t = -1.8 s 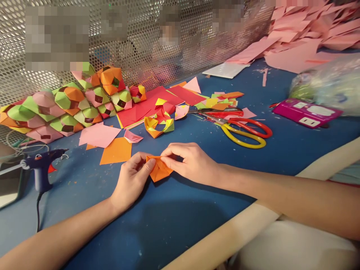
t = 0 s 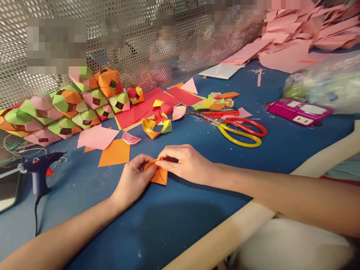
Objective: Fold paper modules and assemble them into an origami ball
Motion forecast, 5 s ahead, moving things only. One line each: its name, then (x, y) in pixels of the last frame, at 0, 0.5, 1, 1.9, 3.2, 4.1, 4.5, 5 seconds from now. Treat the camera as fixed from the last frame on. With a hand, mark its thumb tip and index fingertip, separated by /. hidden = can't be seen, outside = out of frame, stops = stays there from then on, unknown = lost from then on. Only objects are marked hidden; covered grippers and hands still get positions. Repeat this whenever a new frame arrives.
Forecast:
orange folded paper module: (159, 173) (155, 169) (158, 173) (161, 177) (157, 164) (163, 146) (159, 156) (159, 151)
pink folded paper module: (131, 139) (131, 139) (131, 139) (131, 139) (127, 139) (138, 151) (155, 168) (159, 166)
left hand: (157, 165)/(157, 167) (154, 166)/(154, 164) (154, 172)/(154, 168) (157, 166)/(165, 164) (118, 135)/(120, 129) (138, 149)/(131, 151) (150, 152)/(145, 146) (158, 157)/(157, 147)
right hand: (159, 161)/(162, 166) (157, 165)/(158, 164) (164, 169)/(164, 169) (165, 168)/(169, 169) (158, 158)/(164, 158) (167, 142)/(172, 142) (158, 152)/(162, 152) (161, 152)/(165, 150)

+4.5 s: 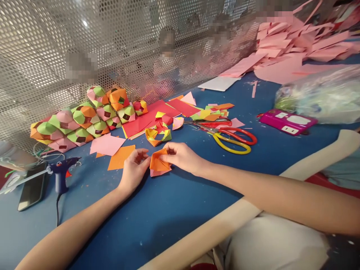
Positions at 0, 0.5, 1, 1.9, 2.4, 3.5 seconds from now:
orange folded paper module: (160, 161) (160, 157) (164, 147) (164, 161) (164, 160) (158, 162)
pink folded paper module: (157, 172) (161, 170) (157, 160) (160, 171) (160, 168) (163, 169)
left hand: (152, 157)/(148, 152) (159, 162)/(159, 154) (158, 159)/(155, 157) (161, 166)/(159, 152) (161, 166)/(161, 151) (162, 160)/(159, 156)
right hand: (159, 158)/(163, 158) (161, 158)/(165, 156) (164, 148)/(164, 147) (163, 154)/(169, 154) (163, 154)/(172, 155) (163, 153)/(162, 157)

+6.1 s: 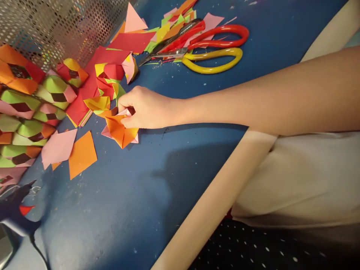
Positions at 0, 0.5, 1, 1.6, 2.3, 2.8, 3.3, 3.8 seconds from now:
orange folded paper module: (121, 130) (122, 131) (123, 139) (123, 156) (100, 153) (100, 149) (101, 150) (109, 152)
pink folded paper module: (119, 130) (120, 132) (122, 138) (131, 158) (106, 150) (102, 143) (103, 144) (105, 146)
right hand: (129, 119)/(133, 117) (128, 120)/(132, 120) (128, 129)/(129, 131) (126, 141)/(130, 144) (100, 139)/(107, 140) (99, 135)/(104, 135) (102, 135)/(107, 136) (101, 141)/(108, 143)

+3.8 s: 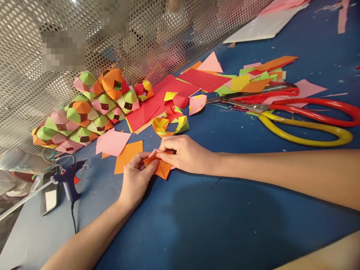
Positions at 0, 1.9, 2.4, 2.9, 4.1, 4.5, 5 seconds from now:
orange folded paper module: (160, 166) (153, 186) outside outside (154, 190) (158, 192) (143, 180)
pink folded paper module: (159, 159) (156, 188) outside outside (156, 182) (157, 184) (147, 176)
blue hot glue gun: (69, 175) (69, 175) (70, 185) (89, 170) (161, 159) (161, 163) (169, 178)
left hand: (158, 161)/(155, 156) (139, 180)/(150, 173) outside outside (152, 183)/(148, 181) (156, 183)/(155, 181) (142, 172)/(141, 172)

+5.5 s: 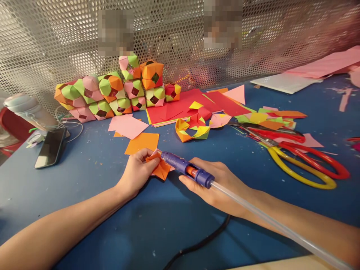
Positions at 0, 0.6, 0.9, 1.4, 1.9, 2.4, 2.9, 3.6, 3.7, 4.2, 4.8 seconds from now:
orange folded paper module: (161, 167) (160, 167) (161, 167) (162, 167) (161, 170) (160, 166) (163, 168) (183, 197) (184, 198) (183, 194) (184, 195)
pink folded paper module: (164, 165) (165, 165) (165, 165) (165, 165) (160, 159) (166, 164) (169, 167) (185, 193) stops
blue hot glue gun: (187, 169) (187, 169) (187, 169) (189, 170) (186, 172) (193, 164) (189, 149) stops
left hand: (163, 157)/(159, 160) (163, 158)/(159, 161) (163, 158)/(158, 162) (163, 158)/(159, 161) (163, 158)/(159, 162) (162, 158)/(157, 160) (166, 162)/(160, 162) (185, 183)/(175, 187) (186, 183)/(177, 189) (179, 177)/(174, 184) (179, 177)/(177, 184)
right hand: (183, 177)/(192, 181) (184, 176)/(194, 182) (186, 177)/(196, 183) (185, 178)/(195, 183) (184, 178)/(194, 184) (186, 170)/(194, 177) (185, 156)/(182, 150) (188, 184)/(186, 182) (185, 181)/(187, 186) (184, 181)/(183, 183) (192, 180)/(183, 187)

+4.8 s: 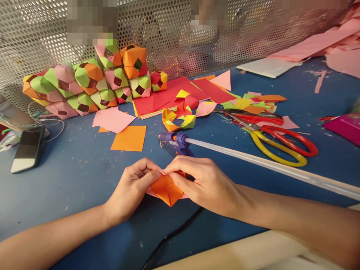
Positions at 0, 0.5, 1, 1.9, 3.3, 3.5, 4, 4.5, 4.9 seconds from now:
orange folded paper module: (168, 187) (168, 192) (172, 192) (163, 173) (145, 158) (146, 159) stops
pink folded paper module: (168, 187) (169, 191) (163, 195) (162, 186) (152, 164) (153, 166) (153, 168) stops
blue hot glue gun: (173, 140) (173, 140) (173, 140) (173, 140) (177, 156) (174, 157) (174, 159) (177, 158) (175, 161)
left hand: (163, 170)/(162, 177) (166, 174)/(161, 179) (166, 173)/(163, 180) (160, 168)/(149, 173) (146, 152)/(146, 150) (147, 153)/(147, 151) (147, 155)/(145, 157) stops
right hand: (175, 172)/(167, 180) (167, 175)/(167, 179) (173, 171)/(174, 184) (171, 165)/(170, 171) (176, 166)/(182, 170) (175, 164)/(183, 170) (177, 166)/(183, 171) stops

